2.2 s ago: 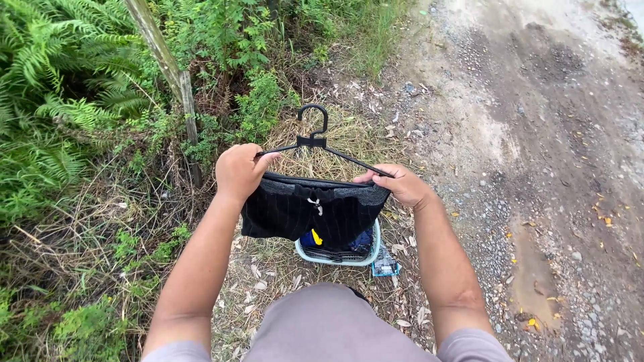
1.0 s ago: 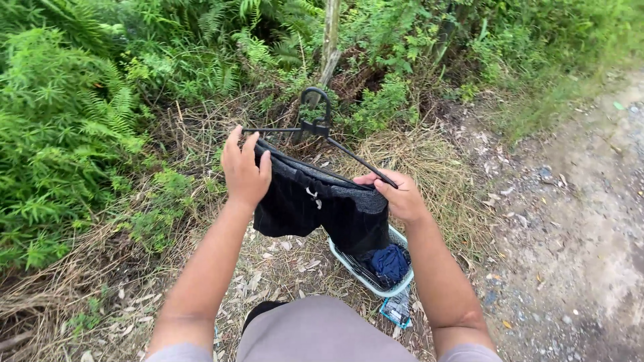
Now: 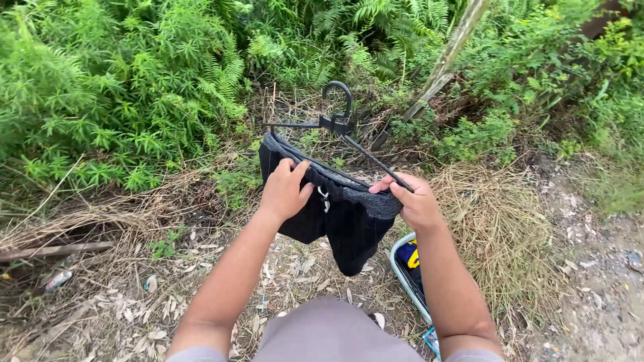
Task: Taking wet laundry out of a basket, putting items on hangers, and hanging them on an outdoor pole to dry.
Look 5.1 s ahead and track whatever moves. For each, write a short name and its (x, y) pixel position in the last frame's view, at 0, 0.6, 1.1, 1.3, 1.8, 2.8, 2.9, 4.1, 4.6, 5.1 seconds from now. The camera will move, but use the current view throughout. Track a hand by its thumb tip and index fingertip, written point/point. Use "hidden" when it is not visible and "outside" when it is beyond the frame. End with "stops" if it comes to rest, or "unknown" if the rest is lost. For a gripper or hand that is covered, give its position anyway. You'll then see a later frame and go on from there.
black plastic hanger: (333, 139) (243, 160) (224, 131) (215, 129) (142, 141) (1, 115) (2, 101) outside outside outside
dark checked shorts with white drawstring: (330, 211) (267, 226) (254, 192) (248, 186) (192, 203) (77, 188) (79, 174) outside outside outside
left hand: (309, 184)/(308, 164) (248, 184)/(246, 185) (221, 154)/(230, 163) (213, 151)/(221, 161) (159, 164)/(165, 174) (55, 144)/(70, 154) (57, 133)/(71, 144) outside outside outside
right hand: (390, 183)/(386, 181) (311, 187)/(305, 188) (296, 159)/(290, 159) (286, 155)/(280, 157) (223, 162)/(217, 163) (98, 146)/(94, 153) (93, 134)/(90, 140) outside outside outside

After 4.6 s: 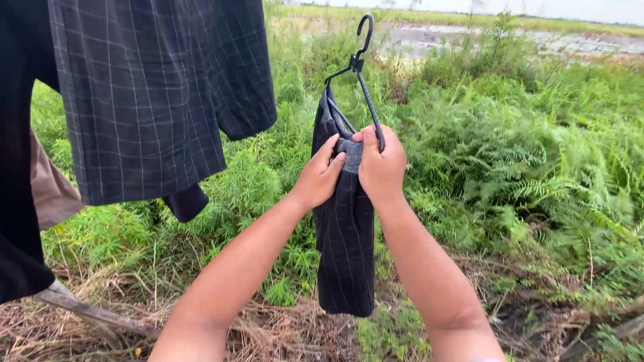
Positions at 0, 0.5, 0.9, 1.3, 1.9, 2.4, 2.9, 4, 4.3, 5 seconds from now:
black plastic hanger: (355, 80) (356, 20) outside outside outside outside outside outside hidden hidden
dark checked shorts with white drawstring: (343, 211) (354, 165) (361, 133) (372, 108) (370, 73) (365, 45) (367, 9) outside (363, 20) (357, 80)
left hand: (341, 153)/(339, 134) (338, 99)/(340, 79) (335, 61)/(328, 40) (345, 72)/(338, 41) (378, 85)/(335, 27) (373, 65)/(334, 0) (361, 28)/outside (370, 100)/(336, 60) (367, 163)/(347, 123) (350, 190)/(343, 164)
right hand: (371, 130)/(357, 138) (366, 65)/(356, 78) (363, 12)/(357, 21) outside outside outside outside (348, 36)/(371, 17) (358, 130)/(362, 136) (356, 173)/(357, 179)

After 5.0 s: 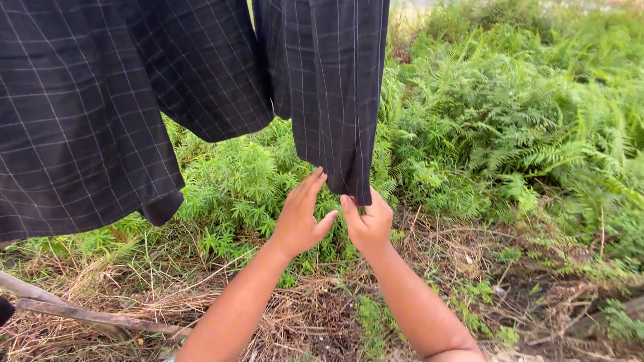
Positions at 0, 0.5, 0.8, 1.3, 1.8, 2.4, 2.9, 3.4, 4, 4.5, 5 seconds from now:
dark checked shorts with white drawstring: (330, 85) (346, 193) (346, 193) (346, 193) hidden hidden hidden hidden hidden hidden hidden
left hand: (336, 213)/(327, 177) (329, 252)/(331, 239) (336, 295)/(339, 287) outside outside outside outside outside outside outside outside
right hand: (344, 192)/(345, 198) (368, 244)/(373, 247) (403, 306)/(406, 310) outside outside outside outside outside outside outside outside

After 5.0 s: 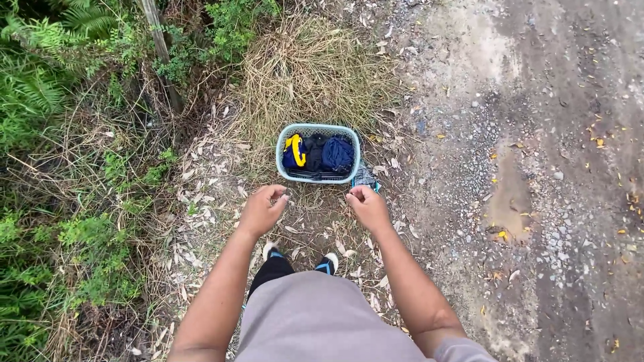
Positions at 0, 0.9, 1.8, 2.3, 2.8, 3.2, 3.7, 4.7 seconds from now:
left hand: (284, 200)/(286, 192) (287, 142)/(288, 138) (301, 169)/(302, 167) (312, 165)/(311, 163) (311, 166)/(309, 162) (311, 164)/(309, 161) (312, 164)/(310, 161) (310, 157)/(310, 152)
right hand: (347, 200)/(350, 197) (338, 146)/(340, 146) (335, 159)/(337, 157) (324, 165)/(324, 157) (322, 156)/(323, 152) (322, 151)/(327, 140) (321, 153)/(324, 153) (318, 160)/(320, 152)

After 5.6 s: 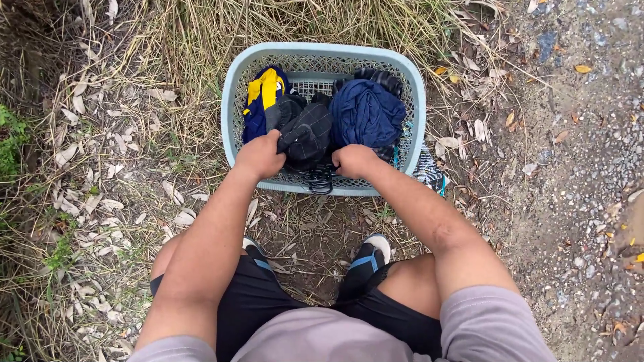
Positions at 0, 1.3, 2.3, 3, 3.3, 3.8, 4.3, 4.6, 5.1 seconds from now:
dark checked shorts with grey waistband: (305, 131) (327, 111) (308, 94) (297, 102) (309, 112) (310, 107) stops
black plastic hanger: hidden hidden hidden hidden hidden hidden (319, 160) (315, 150) (331, 141)
left hand: (282, 153)/(279, 145) (295, 133)/(296, 128) (234, 101)/(237, 88) (251, 104)/(243, 94) (271, 149)/(263, 138) (288, 141)/(275, 129) (297, 137)/(281, 128) (280, 122)/(282, 121) (272, 113)/(276, 115)
right hand: (338, 172)/(335, 166) (342, 123)/(341, 92) (348, 97)/(368, 49) (363, 98)/(366, 82) (359, 121)/(375, 111) (334, 163)/(331, 159) (329, 162)/(328, 160) (320, 155)/(319, 153) (327, 140)/(331, 143)

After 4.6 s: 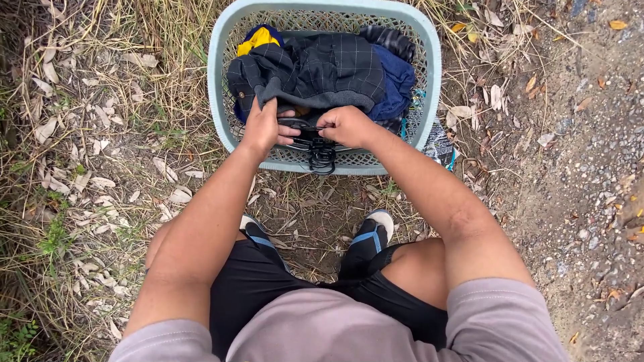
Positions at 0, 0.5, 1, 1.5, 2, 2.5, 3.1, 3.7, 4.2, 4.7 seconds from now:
dark checked shorts with grey waistband: (307, 76) (308, 78) (288, 71) (294, 78) (288, 81) (296, 83) (314, 78) (311, 79) (300, 77) (295, 80)
black plastic hanger: (312, 128) (330, 119) (406, 105) (346, 93) (348, 88) (370, 80) (411, 65) (399, 67) (327, 93) (334, 59)
left hand: (272, 97)/(275, 95) (261, 86)/(267, 88) (221, 68)/(226, 58) (246, 80)/(248, 100) (219, 87)/(216, 95) (239, 89)/(237, 98) (233, 108)/(247, 83) (261, 102)/(264, 90) (262, 97)/(265, 84) (253, 96)/(257, 84)
right hand: (318, 133)/(316, 130) (326, 119)/(331, 121) (393, 88)/(400, 100) (326, 123)/(342, 107) (339, 103)/(345, 99) (355, 90)/(365, 84) (402, 50)/(400, 51) (381, 90)/(389, 72) (316, 119)/(321, 106) (329, 83)/(332, 75)

